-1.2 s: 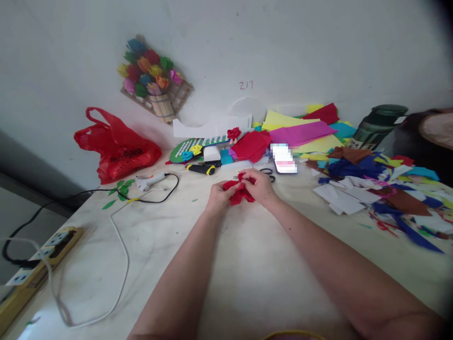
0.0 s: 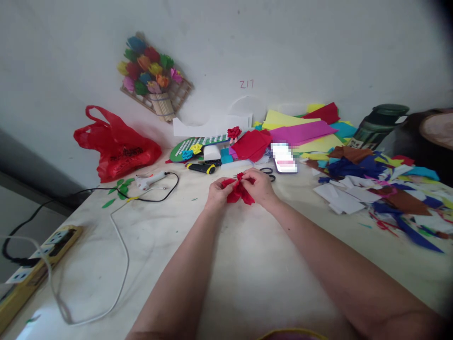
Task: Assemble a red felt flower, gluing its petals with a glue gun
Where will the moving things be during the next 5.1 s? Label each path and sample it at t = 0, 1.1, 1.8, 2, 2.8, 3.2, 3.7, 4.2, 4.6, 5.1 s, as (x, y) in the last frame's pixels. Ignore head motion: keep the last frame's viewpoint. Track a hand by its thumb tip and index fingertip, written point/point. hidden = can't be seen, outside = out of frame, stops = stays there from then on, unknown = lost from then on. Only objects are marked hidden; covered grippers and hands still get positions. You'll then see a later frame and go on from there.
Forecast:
right hand: (244, 180)/(242, 183) (240, 180)/(239, 183) (242, 187)/(237, 184) (241, 186)/(236, 186) (241, 185)/(234, 191) (241, 184)/(235, 189) (236, 187)/(231, 192) (248, 174)/(241, 171) (244, 178)/(247, 181) (245, 179)/(248, 181)

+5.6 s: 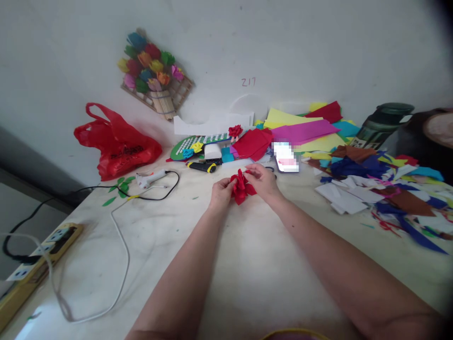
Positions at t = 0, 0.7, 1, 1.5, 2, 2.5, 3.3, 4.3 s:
right hand: (246, 173)/(245, 168) (246, 175)/(244, 170) (248, 175)/(245, 171) (248, 174)/(246, 176) (247, 173)/(245, 174) (248, 176)/(246, 178) (247, 177)/(246, 179) (244, 180)/(243, 182)

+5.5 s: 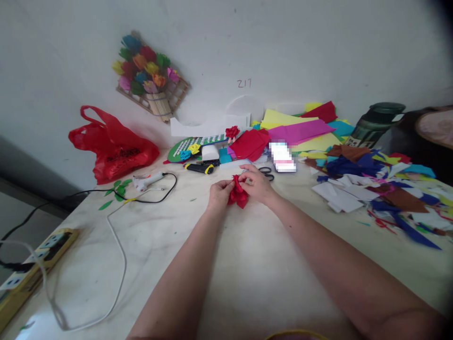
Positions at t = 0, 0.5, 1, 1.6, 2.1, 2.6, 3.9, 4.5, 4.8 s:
right hand: (241, 183)/(239, 184) (241, 183)/(239, 185) (242, 182)/(241, 186) (238, 184)/(239, 188) (240, 185)/(238, 187) (241, 186)/(234, 190) (239, 189)/(230, 191) (240, 177)/(238, 177) (241, 179)/(239, 180)

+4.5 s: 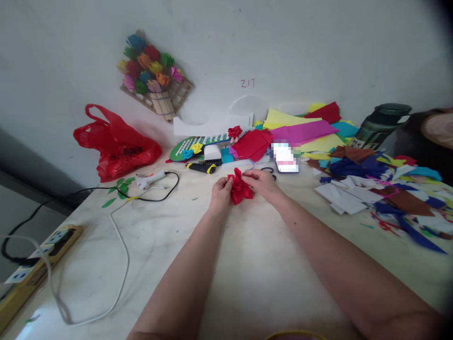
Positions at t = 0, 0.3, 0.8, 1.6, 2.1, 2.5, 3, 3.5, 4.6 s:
right hand: (242, 177)/(241, 177) (244, 179)/(241, 180) (245, 178)/(241, 174) (245, 174)/(245, 175) (243, 177)/(244, 181) (242, 183)/(241, 181) (241, 184)/(241, 185) stops

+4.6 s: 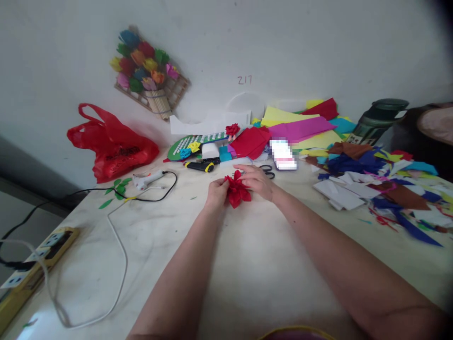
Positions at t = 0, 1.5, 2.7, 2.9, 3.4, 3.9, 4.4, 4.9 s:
left hand: (235, 178)/(232, 185) (236, 179)/(232, 186) (231, 174)/(228, 177) (230, 175)/(228, 177) (230, 175)/(228, 177) (233, 173)/(234, 178) (235, 176)/(235, 181) (240, 179)/(237, 185)
right hand: (242, 181)/(236, 185) (239, 185)/(235, 191) (251, 166)/(247, 171) (250, 167)/(246, 170) (244, 172)/(243, 171) (242, 177)/(239, 173) (243, 177)/(239, 177) (242, 183)/(241, 185)

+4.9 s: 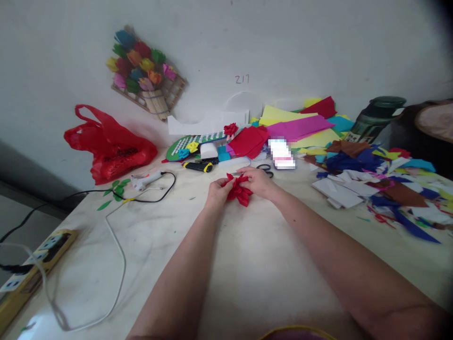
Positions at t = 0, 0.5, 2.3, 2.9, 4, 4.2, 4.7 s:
red felt flower: (238, 188) (234, 187) hidden (231, 180) stops
right hand: (240, 183)/(239, 185) (239, 182)/(238, 185) (245, 175)/(239, 169) (232, 186)/(231, 185) (234, 182)/(234, 187) stops

